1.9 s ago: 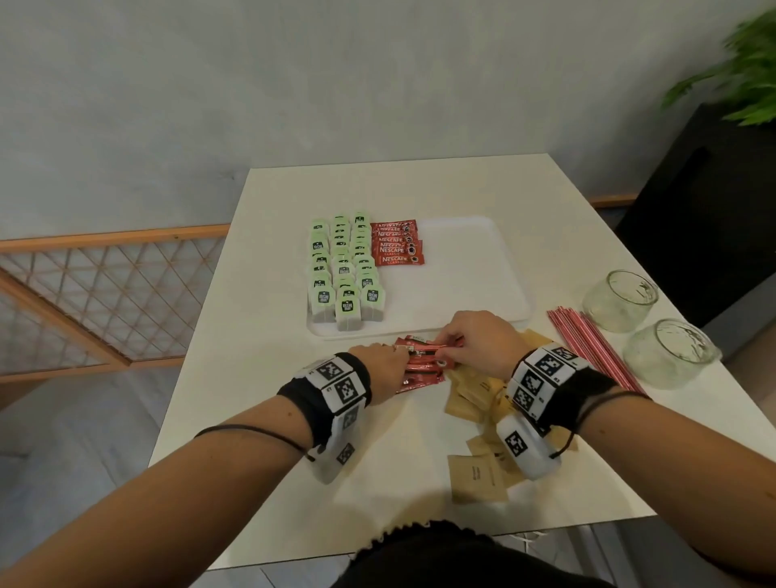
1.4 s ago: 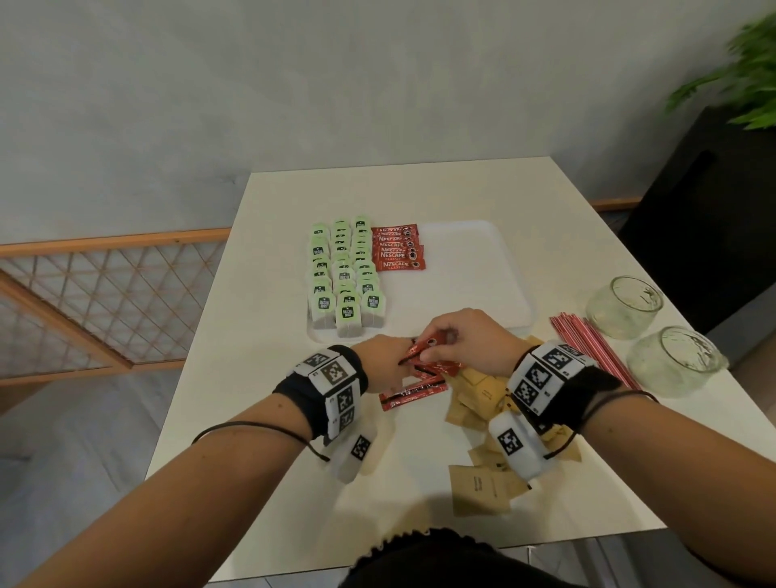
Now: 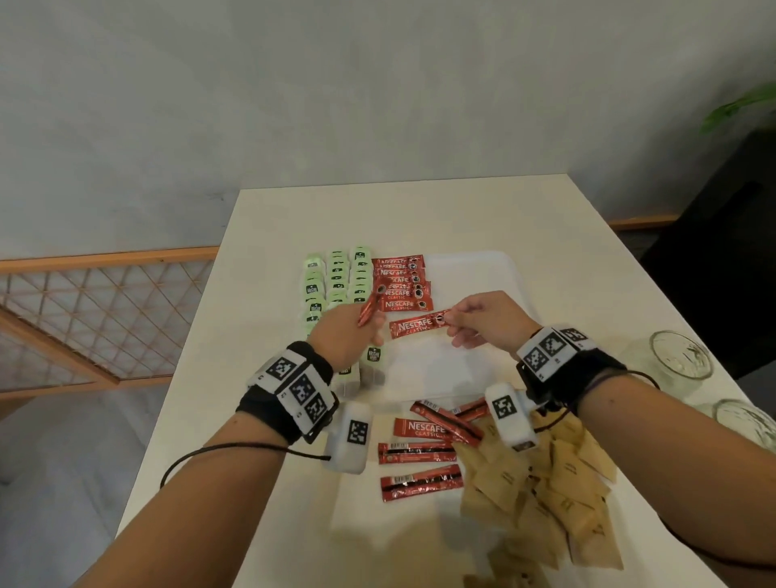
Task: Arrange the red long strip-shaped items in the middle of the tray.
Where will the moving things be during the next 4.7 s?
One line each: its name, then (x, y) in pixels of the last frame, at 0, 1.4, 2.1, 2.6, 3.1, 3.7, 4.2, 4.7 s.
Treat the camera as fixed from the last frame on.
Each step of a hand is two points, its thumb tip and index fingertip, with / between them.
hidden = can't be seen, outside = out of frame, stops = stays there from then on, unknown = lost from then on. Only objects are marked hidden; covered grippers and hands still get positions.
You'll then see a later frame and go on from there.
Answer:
red Nescafe stick: (420, 324) (405, 308) stops
red Nescafe stick: hidden (420, 332) (418, 330) (417, 330) (404, 319) stops
red Nescafe stick: (370, 306) (397, 329) (384, 320) (356, 289) (347, 288) (395, 324) (367, 335) (373, 329)
left hand: (380, 310)/(383, 324) (421, 339)/(413, 355) (408, 326)/(394, 347) (364, 290)/(374, 297) (372, 286)/(372, 303) (429, 350)/(420, 331) (407, 341)/(406, 347) (406, 328)/(406, 330)
right hand: (446, 317)/(447, 322) (444, 319)/(438, 322) (443, 327)/(440, 329) (438, 325)/(450, 325) (417, 312)/(440, 309) (423, 310)/(418, 326) (439, 332)/(442, 324) (427, 329)/(426, 334)

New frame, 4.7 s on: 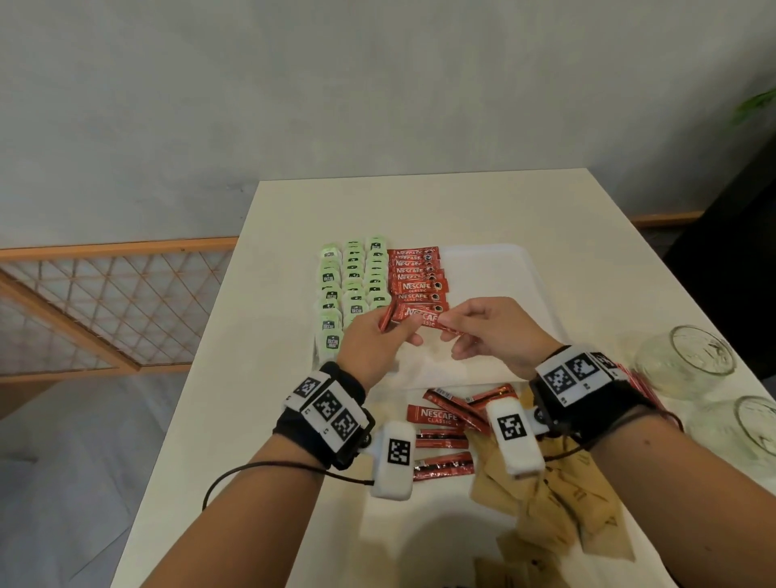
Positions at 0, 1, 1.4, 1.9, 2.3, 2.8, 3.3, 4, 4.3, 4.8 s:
red Nescafe stick: (388, 315) (370, 281) (420, 317) (428, 332) (429, 339) (434, 339) (422, 326) stops
red Nescafe stick: (457, 410) (457, 410) (457, 410) (457, 410) (457, 410) (457, 410) (457, 410) (458, 409) (466, 406) (481, 411)
red Nescafe stick: (438, 467) (438, 467) (438, 467) (438, 467) (438, 467) (438, 467) (438, 467) (438, 467) (454, 459) (453, 432)
left hand: (421, 315)/(421, 317) (374, 281)/(374, 291) (424, 338)/(427, 329) (418, 336)/(417, 333) (419, 344)/(411, 322) (397, 326)/(400, 322) (377, 306)/(383, 301) (442, 418)/(431, 387) (462, 466)/(444, 404) (433, 436)/(429, 417)
right hand: (442, 317)/(440, 322) (426, 310)/(452, 301) (433, 285)/(432, 309) (452, 323)/(449, 316) (448, 337)/(444, 324) (462, 333)/(463, 329) (442, 321)/(459, 313) (463, 413)/(474, 399) (475, 432)/(487, 413) (498, 447)/(510, 430)

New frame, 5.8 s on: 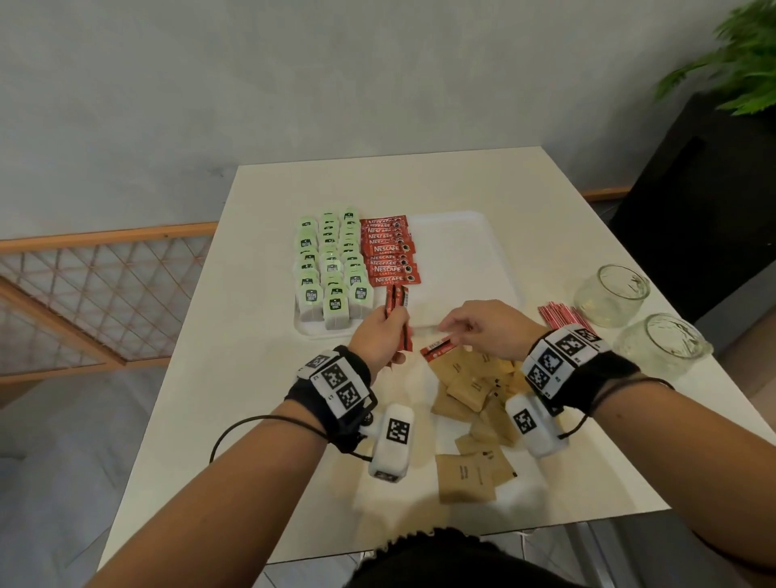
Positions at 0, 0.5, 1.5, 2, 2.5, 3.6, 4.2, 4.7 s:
red Nescafe stick: (439, 348) (441, 344) (412, 290) (402, 295) (397, 288) stops
red Nescafe stick: hidden hidden hidden hidden hidden (404, 298) (400, 277) (405, 271)
red Nescafe stick: (398, 315) (401, 305) (386, 273) (345, 245) (348, 266) (356, 284) (387, 281) (371, 258)
left hand: (404, 311)/(408, 320) (421, 325)/(414, 329) (407, 285)/(385, 300) (355, 253)/(360, 259) (367, 259)/(375, 266) (396, 299)/(385, 302) (415, 295)/(405, 296) (392, 259)/(388, 268)
right hand: (451, 339)/(440, 331) (452, 346)/(455, 341) (425, 287)/(430, 291) (421, 284)/(430, 286) (405, 276)/(423, 285) (425, 289)/(424, 278) (410, 279)/(413, 279) (425, 287)/(419, 287)

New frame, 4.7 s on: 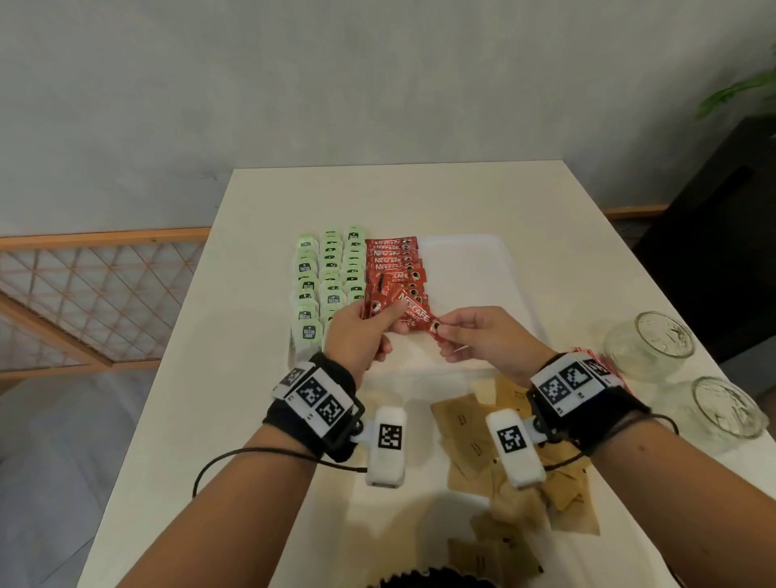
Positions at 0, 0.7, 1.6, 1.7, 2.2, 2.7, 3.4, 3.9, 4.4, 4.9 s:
red Nescafe stick: (417, 312) (406, 331) stops
red Nescafe stick: hidden hidden (413, 323) (414, 324) (416, 338) (418, 352) (411, 341) stops
red Nescafe stick: hidden hidden hidden hidden hidden hidden (382, 320) (410, 336) (417, 346) (409, 353)
red Nescafe stick: (380, 299) (344, 297) (371, 322) (367, 327) (375, 331) (348, 312) (359, 309) (373, 327) (372, 317) (359, 307)
left hand: (404, 301)/(398, 310) (350, 302)/(351, 310) (403, 316)/(407, 312) (401, 325)/(399, 333) (407, 329)/(404, 344) (353, 299)/(370, 297) (397, 336)/(383, 330) (404, 334)/(404, 340) (382, 311)/(382, 331) (346, 308)/(361, 318)
right hand: (440, 332)/(433, 331) (429, 331)/(441, 314) (443, 317)/(433, 320) (449, 318)/(438, 315) (430, 334)/(437, 339) (436, 343)/(441, 345) (426, 302)/(434, 309) (421, 325)/(420, 332) (444, 337)/(443, 343) (435, 345)/(450, 340)

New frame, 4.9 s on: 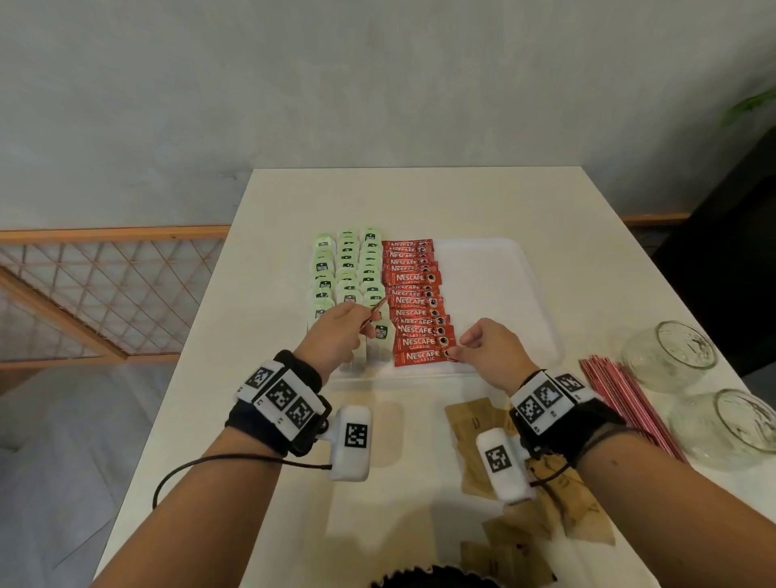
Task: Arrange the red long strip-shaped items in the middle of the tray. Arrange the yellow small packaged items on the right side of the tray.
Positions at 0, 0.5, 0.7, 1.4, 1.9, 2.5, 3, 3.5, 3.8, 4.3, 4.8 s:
red Nescafe stick: (376, 307) (415, 326) (425, 335) (434, 348) (432, 363) stops
yellow-brown paper packet: hidden hidden hidden hidden hidden (533, 418) (524, 418) (557, 435) (527, 434) (542, 436) (536, 428)
bunch of yellow-brown packets: hidden hidden hidden hidden hidden (486, 429) (485, 432) (479, 400) (497, 408) (512, 422) (503, 414)
left hand: (364, 308)/(378, 318) (414, 337)/(413, 331) (435, 347)/(431, 339) (422, 343)/(417, 344) (419, 354)/(418, 351) (496, 459)/(472, 397) (502, 464)/(457, 399) (484, 407)/(470, 401) (503, 412)/(495, 417) (503, 463)/(471, 431) (480, 434)/(467, 430)
right hand: (449, 347)/(465, 343) (450, 298)/(448, 327) (435, 332)/(431, 334) (456, 334)/(457, 339) (449, 358)/(458, 355) (514, 452)/(509, 405) (515, 433)/(529, 422) (530, 436)/(539, 432) (517, 424)/(515, 418) (534, 422)/(548, 422) (527, 411)/(536, 411)

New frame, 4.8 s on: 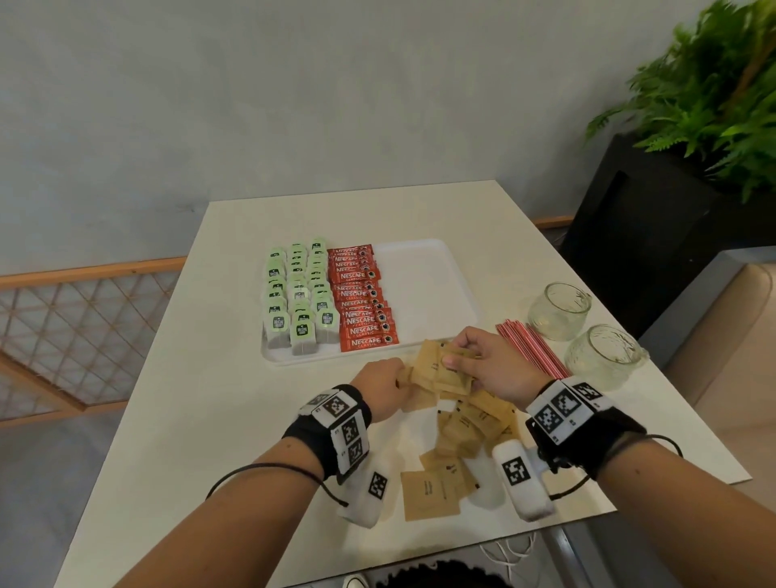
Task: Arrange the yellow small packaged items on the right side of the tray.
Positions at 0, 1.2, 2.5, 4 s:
yellow-brown paper packet: (451, 369) (407, 286) (388, 259) (381, 244)
yellow-brown paper packet: hidden hidden (340, 256) (395, 268)
bunch of yellow-brown packets: (428, 366) (379, 311) (330, 250) (371, 255)
left hand: (413, 387)/(403, 387) (381, 299)/(388, 303) (332, 242)/(333, 243) (384, 259)/(381, 253)
right hand: (444, 357)/(452, 357) (418, 279)/(423, 282) (393, 259)/(402, 267) (393, 266)/(388, 250)

